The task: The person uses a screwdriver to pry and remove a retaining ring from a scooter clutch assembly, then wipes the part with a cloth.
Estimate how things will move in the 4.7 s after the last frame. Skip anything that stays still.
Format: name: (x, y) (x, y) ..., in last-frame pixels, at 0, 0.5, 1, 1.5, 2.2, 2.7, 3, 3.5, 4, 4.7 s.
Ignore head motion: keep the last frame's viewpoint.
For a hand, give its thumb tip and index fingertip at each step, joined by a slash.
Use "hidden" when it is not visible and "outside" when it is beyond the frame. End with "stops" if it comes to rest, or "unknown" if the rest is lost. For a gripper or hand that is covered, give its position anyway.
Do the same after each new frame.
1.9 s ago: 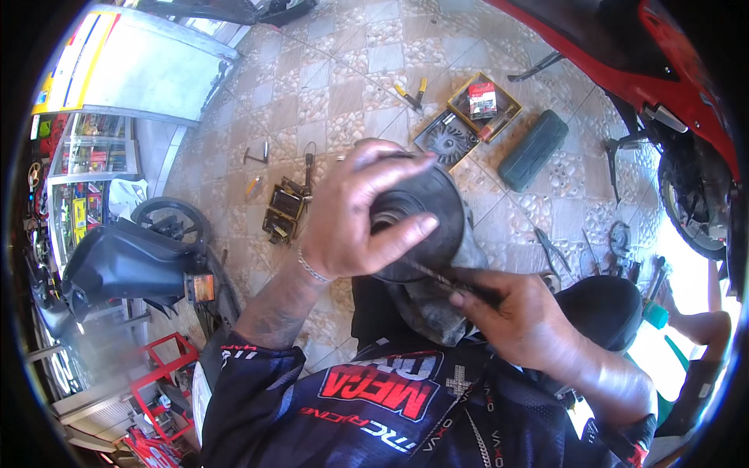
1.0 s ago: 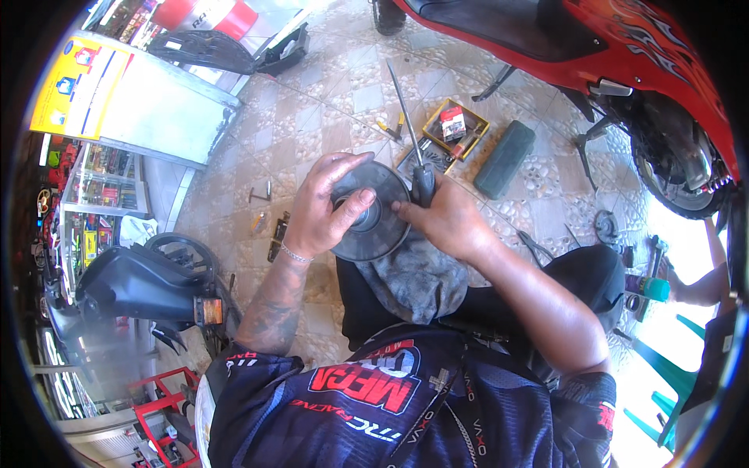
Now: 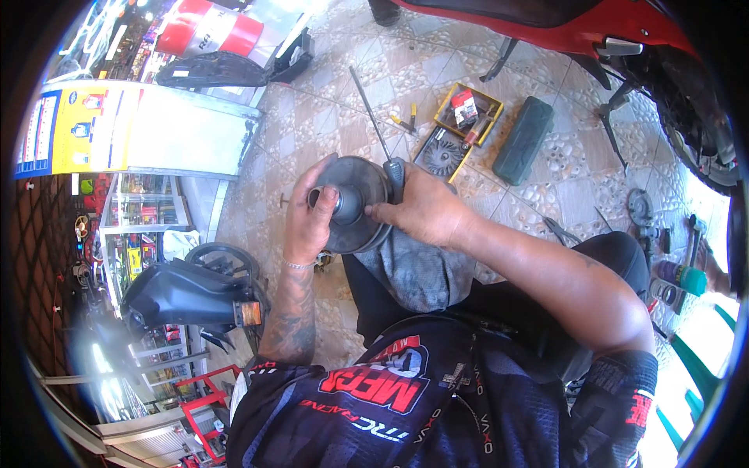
round metal clutch pulley: (351, 205) (330, 224) (324, 222) (362, 226) (357, 223) (353, 223) (354, 219) (358, 217) (350, 214) (350, 214)
long black-handled screwdriver: (389, 157) (353, 183) (314, 155) (369, 140) (454, 217) (447, 211) (448, 204) (447, 225) (436, 214) (468, 233)
left hand: (334, 187)/(331, 159) (307, 205)/(313, 180) (283, 239)/(289, 183) (360, 253)/(328, 185) (359, 238)/(325, 179) (353, 230)/(319, 178) (357, 230)/(324, 181) (380, 237)/(363, 188) (439, 246)/(448, 199) (457, 246)/(454, 231)
right hand: (375, 213)/(393, 187) (344, 236)/(365, 212) (321, 208)/(340, 179) (357, 199)/(370, 194) (489, 237)/(486, 208) (487, 231)/(486, 210) (488, 212)/(484, 185) (479, 248)/(482, 220) (423, 246)/(439, 125) (582, 217)/(584, 202)

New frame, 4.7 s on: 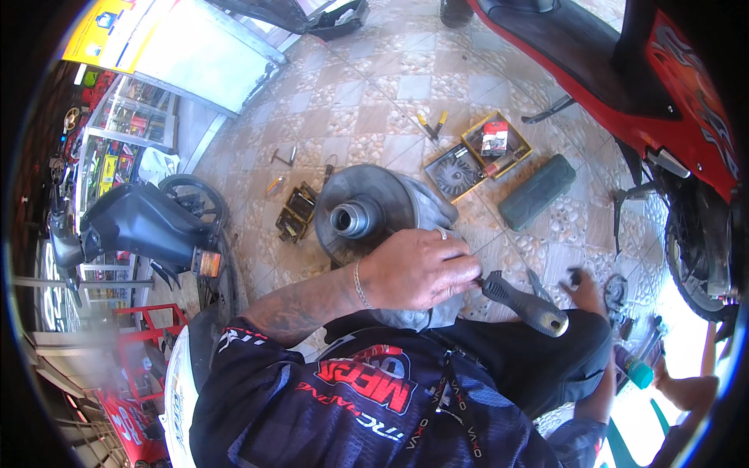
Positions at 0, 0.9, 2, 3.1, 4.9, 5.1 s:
long black-handled screwdriver: (481, 282) (483, 271) (482, 275) (484, 286) (484, 259) (482, 250)
large metal pliers: (538, 287) (689, 338) (558, 332) (585, 350) (536, 307) (521, 329)
left hand: (465, 290)/(468, 275) (466, 280)/(468, 265) (462, 283)/(464, 270) (466, 291)/(476, 277) (464, 272)/(464, 258) (460, 264)/(460, 252)
right hand: (564, 283)/(570, 269) (652, 341)/(656, 321) (534, 356)/(547, 342) (537, 333)/(580, 313) (566, 353)/(593, 322) (589, 344)/(613, 316)

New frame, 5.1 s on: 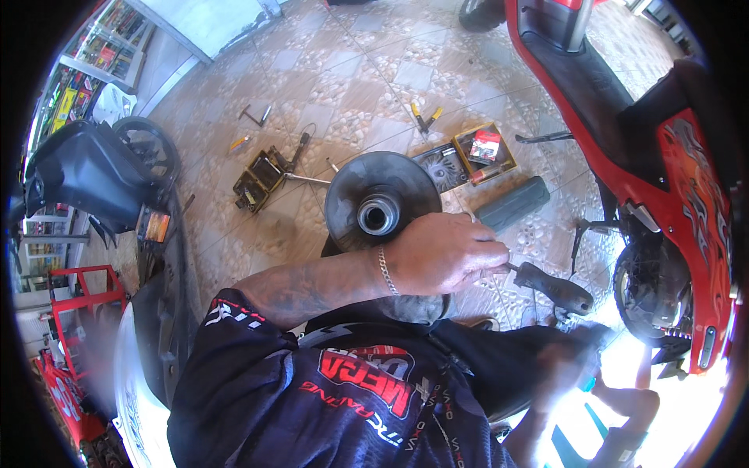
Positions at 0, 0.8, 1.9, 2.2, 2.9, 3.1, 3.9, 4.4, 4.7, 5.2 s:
round metal clutch pulley: (380, 205) (380, 205) (380, 205) (380, 205) (380, 205) (380, 205) (380, 205) (380, 205) (388, 216) (350, 204)
long black-handled screwdriver: (514, 268) (510, 269) (505, 262) (505, 267) (504, 263) (499, 253) (572, 291) (512, 291) (491, 278) (495, 280)
large metal pliers: (582, 344) (654, 352) (598, 344) (616, 323) (641, 329) (595, 330) (647, 316) (548, 292) (518, 293) (523, 285)
left hand: (490, 276)/(492, 265) (482, 273)/(491, 262) (478, 270)/(483, 257) (472, 274)/(483, 259) (483, 267)/(483, 255) (478, 262)/(481, 250) (488, 282)/(514, 251) (474, 254)/(494, 187) (439, 238)/(420, 141) (375, 199)/(373, 156)
right hand: (568, 351)/(588, 331) (607, 341)/(607, 325) (578, 349)/(589, 333) (589, 342)/(599, 323) (585, 328)/(587, 308) (585, 331)/(598, 311) (611, 322)/(631, 286) (526, 300)/(521, 295) (504, 289)/(499, 288) (505, 297)/(523, 286)

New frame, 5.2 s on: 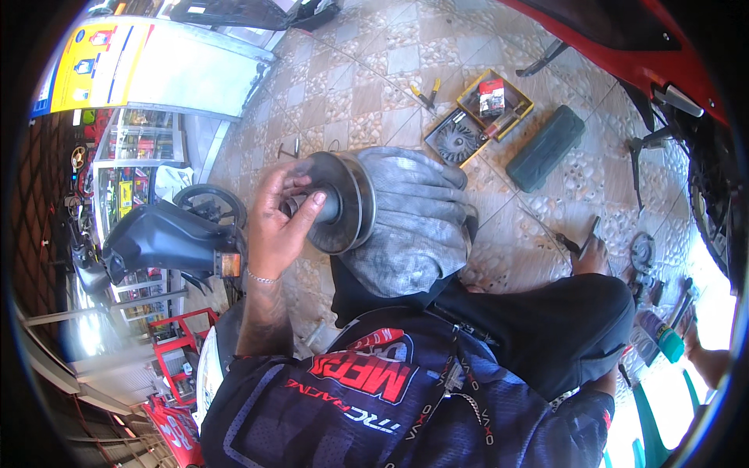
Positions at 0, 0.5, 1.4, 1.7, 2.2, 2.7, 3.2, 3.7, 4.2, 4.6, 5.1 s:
round metal clutch pulley: (332, 204) (334, 203) (344, 198) (351, 190) (356, 190) (352, 193) (356, 194) (359, 195) (362, 196) stops
long black-handled screwdriver: (559, 239) (577, 235) (357, 120) (404, 119) (486, 234) (453, 246) (455, 245) (464, 236) (520, 236) (520, 245) (480, 222)
left hand: (320, 196)/(306, 163) (325, 201)/(314, 173) (333, 208)/(318, 171) (344, 203)/(326, 169) (351, 202)/(332, 164) (341, 207)/(317, 161) (346, 210)/(315, 152) (353, 213)/(325, 153) (355, 215)/(329, 154) stops
right hand: (575, 255)/(592, 238) (576, 246)/(577, 232) (359, 176)/(373, 153) (389, 166)/(421, 150) (520, 264)/(531, 253) (488, 269)/(485, 238) (504, 290)/(472, 238) (494, 264)/(481, 227) (551, 240)/(526, 249) (551, 245)/(520, 255) (507, 240)/(506, 220)

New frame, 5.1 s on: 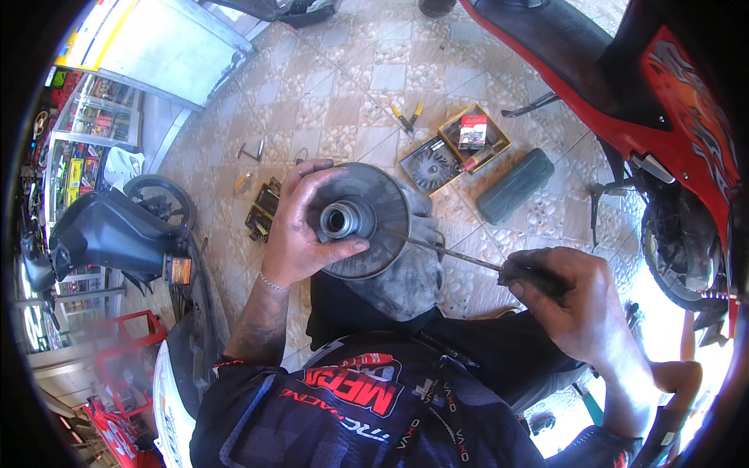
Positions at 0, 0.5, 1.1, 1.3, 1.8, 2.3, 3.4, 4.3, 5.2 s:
round metal clutch pulley: (357, 221) (353, 216) (340, 206) (337, 205) (338, 203) (335, 202) (336, 203) (343, 206) (342, 208)
long black-handled screwdriver: (499, 269) (469, 259) (450, 241) (444, 235) (446, 229) (449, 232) (452, 246) (461, 251) (448, 260)
left hand: (365, 247)/(341, 175) (364, 243)/(349, 185) (349, 225)/(338, 184) (345, 222)/(334, 182) (346, 220)/(335, 181) (346, 218)/(333, 180) (345, 218)/(336, 179) (354, 222)/(345, 182) (352, 225)/(344, 184)
right hand: (521, 286)/(521, 269) (510, 302)/(475, 268) (497, 267)/(457, 243) (491, 259)/(457, 235) (475, 251)/(461, 230) (473, 246)/(460, 236) (464, 250)/(451, 252) (464, 258)/(498, 277) (452, 263)/(478, 302)

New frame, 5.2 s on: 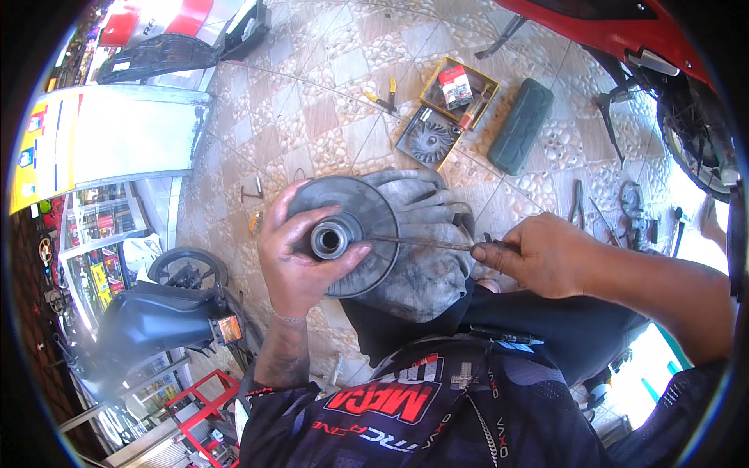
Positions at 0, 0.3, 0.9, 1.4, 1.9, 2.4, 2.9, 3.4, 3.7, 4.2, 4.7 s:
round metal clutch pulley: (342, 236) (337, 237) (334, 235) (330, 240) (331, 237) (324, 240) (327, 242) (345, 244) (335, 241) (340, 246) (347, 249)
long black-handled screwdriver: (473, 249) (480, 230) (465, 239) (458, 220) (455, 221) (450, 225) (454, 231) (498, 240) (477, 235) (488, 241) (505, 257)
left hand: (359, 248)/(333, 210) (353, 247)/(327, 211) (351, 245)/(323, 210) (344, 248)/(318, 216) (344, 241)/(319, 212) (338, 244)/(312, 215) (343, 246)/(316, 217) (362, 255)/(334, 219) (351, 249)/(324, 215) (360, 259)/(328, 214) (345, 274)/(279, 203)
right hand: (477, 255)/(520, 282) (496, 245)/(527, 232) (473, 256)/(508, 264) (468, 226)/(510, 216) (456, 237)/(511, 216) (461, 235)/(508, 225) (457, 242)/(520, 235) (521, 261)/(545, 232) (492, 251)/(526, 231) (513, 254)/(534, 217) (514, 276)/(533, 218)

